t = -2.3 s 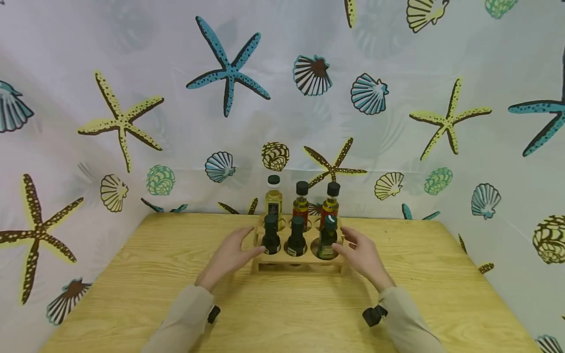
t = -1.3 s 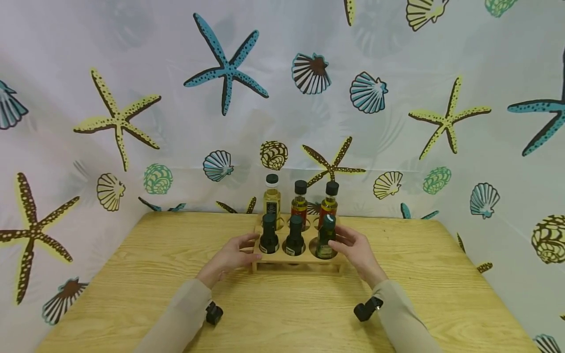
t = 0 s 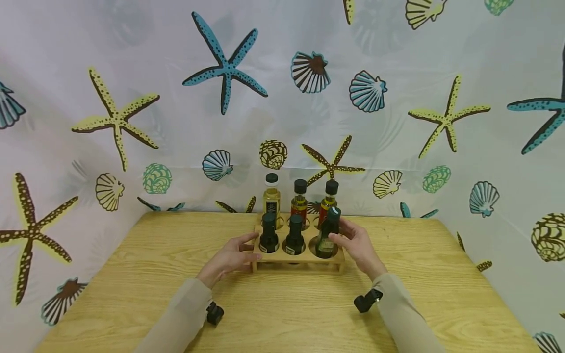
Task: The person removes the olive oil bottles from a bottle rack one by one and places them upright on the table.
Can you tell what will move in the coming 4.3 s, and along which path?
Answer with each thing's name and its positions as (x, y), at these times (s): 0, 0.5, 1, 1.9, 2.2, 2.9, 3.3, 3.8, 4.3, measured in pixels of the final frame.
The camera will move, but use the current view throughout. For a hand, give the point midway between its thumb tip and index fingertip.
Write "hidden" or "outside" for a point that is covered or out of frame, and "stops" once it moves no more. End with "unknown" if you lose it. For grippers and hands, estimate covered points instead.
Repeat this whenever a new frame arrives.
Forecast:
dark green olive oil bottle with green label: (329, 232) (337, 226) (349, 222) (360, 218) stops
right hand: (312, 219) (321, 213) (334, 208) (342, 203) stops

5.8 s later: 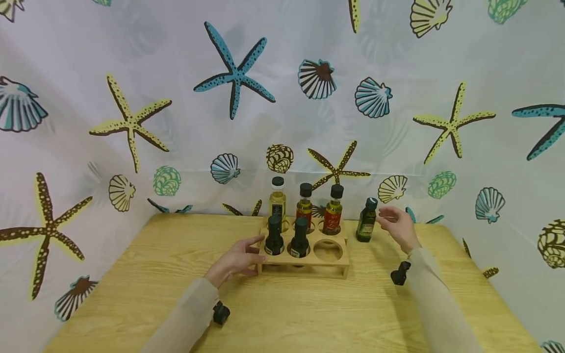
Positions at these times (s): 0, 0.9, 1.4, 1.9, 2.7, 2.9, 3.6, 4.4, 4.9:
right hand: (353, 209) (339, 219) (326, 223) (312, 231) (299, 234) (295, 233) (287, 228) (281, 227) (282, 224)

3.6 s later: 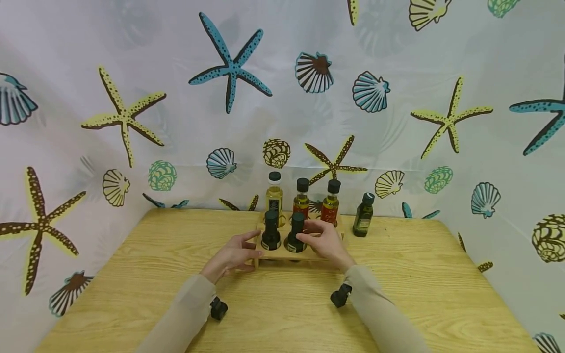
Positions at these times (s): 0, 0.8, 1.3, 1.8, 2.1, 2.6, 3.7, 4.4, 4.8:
dark olive oil bottle with white label: (297, 233) (296, 234) (297, 232) (300, 229) (303, 225) (311, 220) (341, 219) (357, 221) (361, 223)
right hand: (283, 223) (278, 223) (279, 220) (283, 213) (288, 207) (298, 201) (326, 201) (341, 204) (344, 206)

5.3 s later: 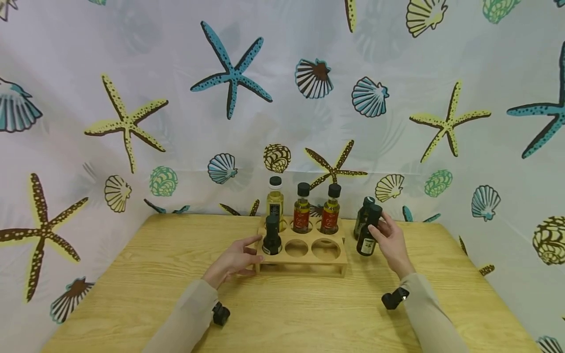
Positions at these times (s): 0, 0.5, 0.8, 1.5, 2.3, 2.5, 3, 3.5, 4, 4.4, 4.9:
dark olive oil bottle with white label: (370, 231) (378, 232) (381, 231) (388, 227) (389, 226) stops
right hand: (351, 213) (358, 213) (362, 213) (368, 209) (370, 207) (370, 208) (370, 206) (371, 206) (372, 207) (373, 209) (372, 213)

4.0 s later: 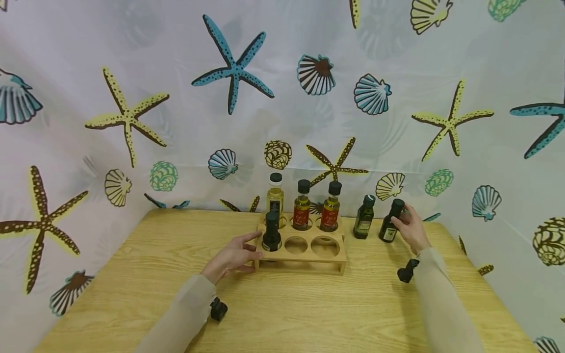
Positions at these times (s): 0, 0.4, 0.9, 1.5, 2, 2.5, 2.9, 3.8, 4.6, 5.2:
right hand: (372, 205) (373, 207) (373, 212) (353, 216) (334, 220) (317, 223) (302, 227) (273, 229) (259, 223) (257, 223)

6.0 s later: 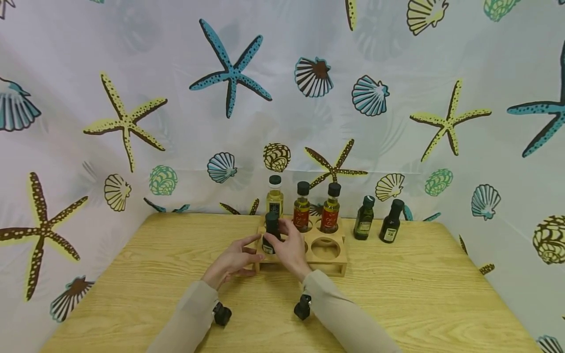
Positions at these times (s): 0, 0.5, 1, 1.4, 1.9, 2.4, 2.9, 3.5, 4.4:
dark olive oil bottle with white label: (271, 233) (275, 230) (290, 222) (304, 222) (323, 223) (343, 221) (358, 223) (363, 223) (372, 227)
right hand: (256, 221) (261, 212) (276, 204) (287, 204) (305, 205) (325, 203) (339, 206) (342, 206) (350, 210)

